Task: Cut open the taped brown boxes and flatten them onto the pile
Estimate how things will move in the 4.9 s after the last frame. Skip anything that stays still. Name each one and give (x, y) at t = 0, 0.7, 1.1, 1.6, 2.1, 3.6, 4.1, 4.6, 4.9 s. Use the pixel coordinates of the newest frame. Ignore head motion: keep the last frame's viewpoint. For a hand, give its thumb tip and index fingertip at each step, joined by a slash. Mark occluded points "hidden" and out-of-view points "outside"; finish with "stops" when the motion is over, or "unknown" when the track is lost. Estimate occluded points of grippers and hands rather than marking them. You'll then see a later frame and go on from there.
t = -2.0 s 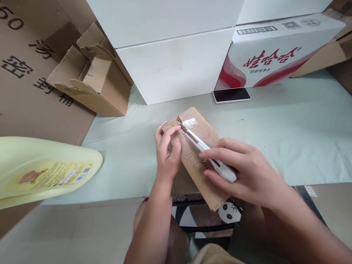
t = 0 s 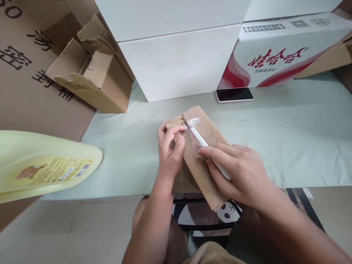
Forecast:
small taped brown cardboard box: (199, 158) (199, 157) (200, 157) (199, 157) (200, 157) hidden (169, 154) (190, 121) (201, 113)
white utility knife: (206, 148) (212, 155) (213, 150) (210, 151) (213, 155) (224, 125) (233, 123) (233, 123) hidden
right hand: (210, 160)/(199, 157) (213, 164)/(199, 158) (216, 158)/(204, 142) (213, 158)/(202, 146) (214, 161)/(203, 148) (219, 137)/(216, 137) (228, 163)/(204, 126) (219, 149)/(228, 109) (218, 137)/(229, 110)

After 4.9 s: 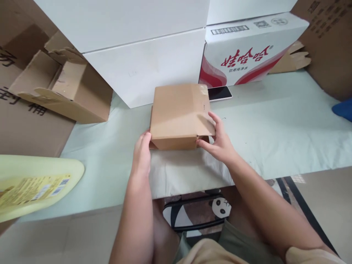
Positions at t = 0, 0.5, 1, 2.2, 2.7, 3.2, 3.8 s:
small taped brown cardboard box: (179, 117) (179, 113) (175, 120) (170, 146) (159, 136) (160, 129) (154, 122)
left hand: (146, 131)/(152, 131) (143, 136)/(149, 125) (146, 140)/(152, 127) unknown
right hand: (196, 140)/(205, 112) (205, 129)/(206, 113) (208, 126)/(204, 117) (221, 126)/(215, 125) (218, 119)/(214, 119) (208, 124)/(204, 124) (204, 130)/(202, 136)

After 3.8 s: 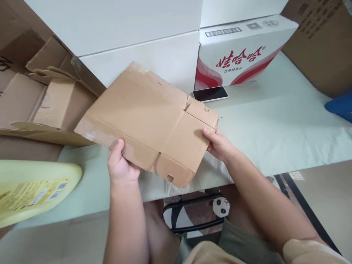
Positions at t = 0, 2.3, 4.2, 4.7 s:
small taped brown cardboard box: (151, 123) (285, 67) (283, 64) (283, 64)
taped brown cardboard box with torn flaps: (62, 106) (62, 106) (100, 154) (130, 155)
left hand: (122, 137)/(123, 134) (236, 222)/(228, 213) outside outside
right hand: (200, 130)/(199, 136) (275, 87)/(277, 82) (150, 160)/(145, 158) (207, 172)/(206, 181)

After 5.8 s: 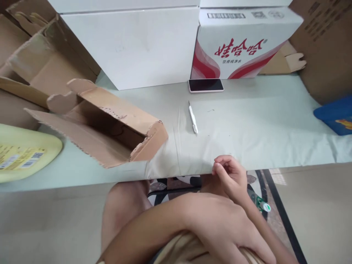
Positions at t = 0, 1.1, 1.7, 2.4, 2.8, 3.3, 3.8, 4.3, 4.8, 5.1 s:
white utility knife: (193, 119) (193, 119) (193, 119) (193, 119) (193, 119) (193, 119) (193, 119) (193, 119) (192, 125) (192, 132)
taped brown cardboard box with torn flaps: (107, 126) (107, 126) (121, 153) (138, 152) (141, 150) (138, 149) (161, 134) (141, 153) (149, 155) (151, 155)
left hand: outside outside (17, 132)/(61, 123) (88, 127)/(97, 118) (101, 129)/(112, 124) (90, 125)/(97, 119) (136, 149)/(142, 164) (112, 131)/(113, 111) (120, 129)/(119, 118) (120, 130)/(119, 119)
right hand: (215, 163)/(214, 164) (162, 151)/(169, 125) (171, 173)/(159, 151) (169, 169)/(161, 157) (165, 174)/(162, 158) (182, 176)/(185, 147) (166, 180)/(160, 160) (168, 171)/(163, 168) (190, 141)/(193, 139) (199, 143)/(199, 134)

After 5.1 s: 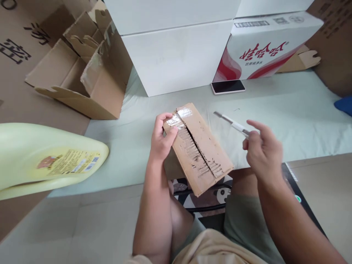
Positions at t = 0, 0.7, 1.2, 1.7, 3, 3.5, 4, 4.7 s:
white utility knife: (235, 125) (199, 136) (198, 140) (202, 143) (222, 126) stops
taped brown cardboard box with torn flaps: (198, 149) (192, 151) (192, 152) (192, 152) (183, 142) (177, 144) (195, 133) (199, 126)
left hand: (175, 127)/(171, 118) (175, 128)/(173, 120) (175, 129)/(173, 121) (176, 128)/(173, 120) (138, 122)/(141, 125) unknown
right hand: (250, 133)/(244, 126) (204, 148)/(196, 133) (204, 150)/(194, 137) (205, 151)/(195, 138) (224, 153)/(217, 149) (226, 164)/(219, 137) (221, 161)/(244, 127) (215, 153)/(222, 131)

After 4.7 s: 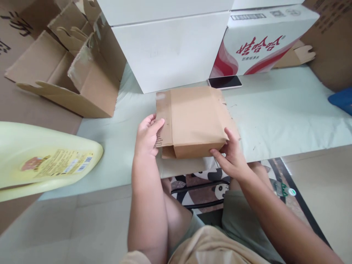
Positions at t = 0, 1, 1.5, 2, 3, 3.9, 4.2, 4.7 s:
taped brown cardboard box with torn flaps: (195, 122) (195, 123) (197, 146) (194, 145) (213, 162) (217, 168) (214, 164) (216, 148)
left hand: (165, 117)/(160, 116) (161, 124)/(166, 134) (168, 131)/(166, 119) (156, 126)/(157, 127) (180, 142)/(190, 141) (182, 157)/(184, 147) (179, 136)/(179, 127) (177, 127)/(175, 122)
right hand: (212, 150)/(219, 127) (228, 145)/(229, 131) (246, 140)/(238, 139) (252, 141)/(247, 135) (259, 141)/(253, 139) (263, 143)/(251, 148) (260, 141)/(250, 145) (254, 153)/(249, 154)

